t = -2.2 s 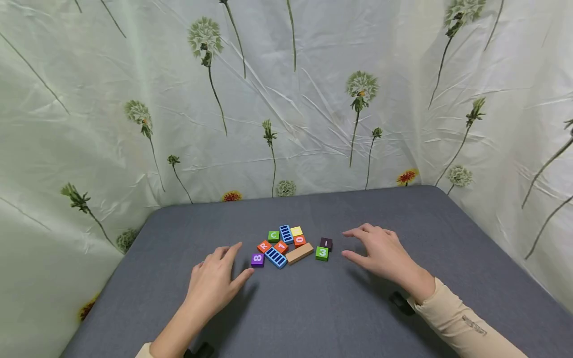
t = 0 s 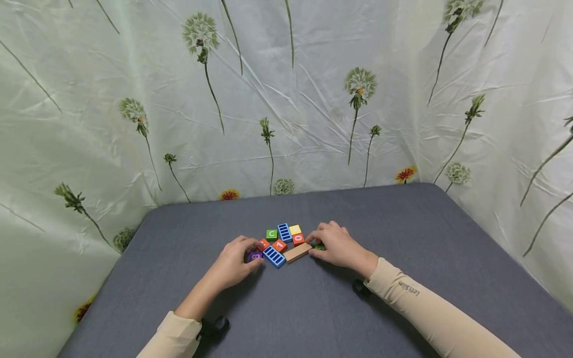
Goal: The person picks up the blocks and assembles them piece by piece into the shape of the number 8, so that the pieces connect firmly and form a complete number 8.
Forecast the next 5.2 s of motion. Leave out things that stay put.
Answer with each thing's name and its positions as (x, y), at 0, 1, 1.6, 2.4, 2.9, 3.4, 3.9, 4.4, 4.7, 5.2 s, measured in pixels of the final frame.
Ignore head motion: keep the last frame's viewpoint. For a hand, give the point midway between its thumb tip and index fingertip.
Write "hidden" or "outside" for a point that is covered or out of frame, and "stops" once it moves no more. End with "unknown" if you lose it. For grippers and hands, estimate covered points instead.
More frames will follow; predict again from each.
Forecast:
plain wooden rectangular block: (297, 253) (295, 259) (289, 265) (288, 267) (293, 266) (299, 269) (303, 273) (304, 277) (306, 279) (306, 282)
orange letter R block: (263, 244) (262, 244) (262, 244) (262, 243) (261, 243) (260, 242) (266, 251) (277, 265) (283, 271) (284, 269)
left hand: (260, 256) (258, 249) (258, 248) (257, 249) (256, 249) (255, 248) (261, 258) (271, 269) (276, 275) (278, 274)
right hand: (305, 250) (305, 258) (301, 266) (300, 267) (306, 267) (312, 272) (315, 276) (316, 279) (317, 282) (319, 284)

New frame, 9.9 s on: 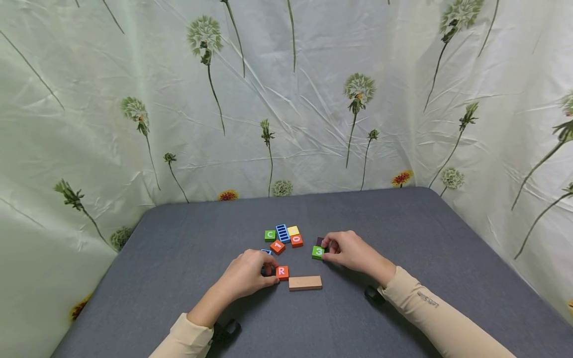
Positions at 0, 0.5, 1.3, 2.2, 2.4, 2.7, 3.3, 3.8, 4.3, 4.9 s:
green number 3 block: (318, 253) (318, 253) (319, 254) (319, 256) (320, 258) (322, 261) (323, 267) stops
right hand: (320, 255) (320, 256) (320, 257) (321, 260) (321, 261) (323, 266) (325, 271) stops

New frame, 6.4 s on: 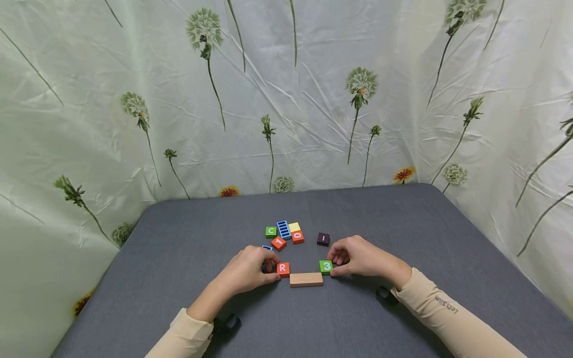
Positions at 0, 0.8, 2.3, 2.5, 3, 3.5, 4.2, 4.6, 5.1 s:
orange number 1 block: (278, 243) (278, 243) (279, 243) (279, 243) (278, 241) (278, 247) (282, 271) (283, 289) (284, 298)
left hand: (276, 274) (272, 257) (274, 249) (274, 249) (274, 247) (272, 252) (273, 277) (275, 294) (277, 303)

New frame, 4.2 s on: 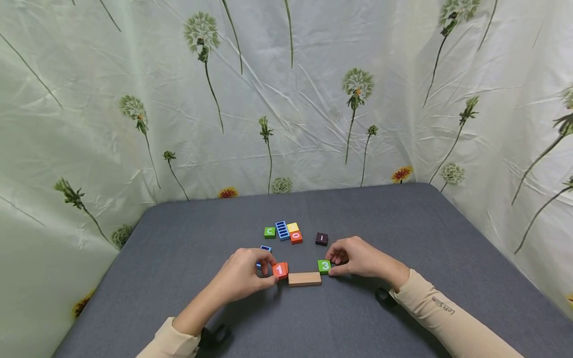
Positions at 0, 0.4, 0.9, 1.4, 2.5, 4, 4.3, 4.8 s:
orange number 1 block: (280, 271) (281, 289) (282, 297) (283, 295) stops
left hand: (271, 276) (274, 293) (275, 303) (276, 300) stops
right hand: (327, 271) (327, 271) (327, 270) (327, 271) (326, 270) (318, 250) (313, 248) (303, 238)

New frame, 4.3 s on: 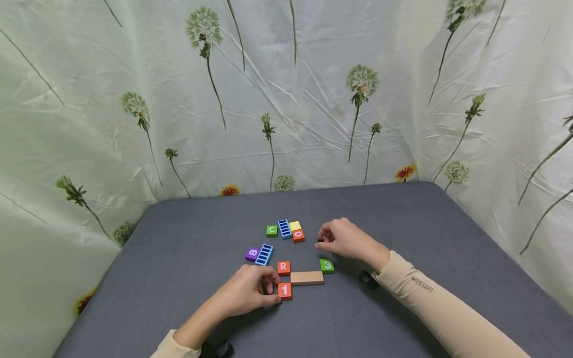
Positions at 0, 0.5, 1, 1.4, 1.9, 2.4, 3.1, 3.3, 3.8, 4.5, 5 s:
right hand: (315, 247) (306, 236) (297, 230) (295, 233) (295, 238) (296, 240) (298, 241) (298, 240) (303, 240) (307, 237) (311, 245)

